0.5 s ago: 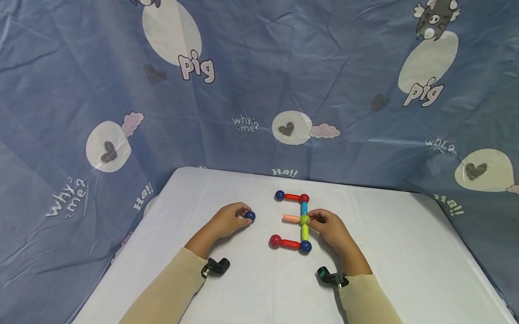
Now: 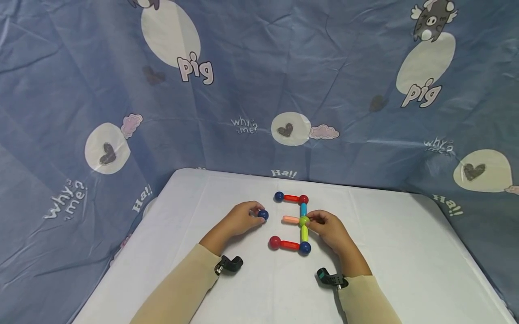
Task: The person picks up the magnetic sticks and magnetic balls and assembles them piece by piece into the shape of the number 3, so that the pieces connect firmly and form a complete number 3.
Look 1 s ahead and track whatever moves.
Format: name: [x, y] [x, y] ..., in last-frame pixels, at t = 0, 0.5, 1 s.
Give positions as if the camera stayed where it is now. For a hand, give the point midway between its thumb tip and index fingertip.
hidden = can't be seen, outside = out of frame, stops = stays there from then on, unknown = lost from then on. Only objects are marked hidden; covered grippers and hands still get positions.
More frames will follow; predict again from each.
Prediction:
dark blue magnetic ball: [264, 215] [276, 213] [278, 215]
left hand: [260, 215] [271, 214] [274, 215]

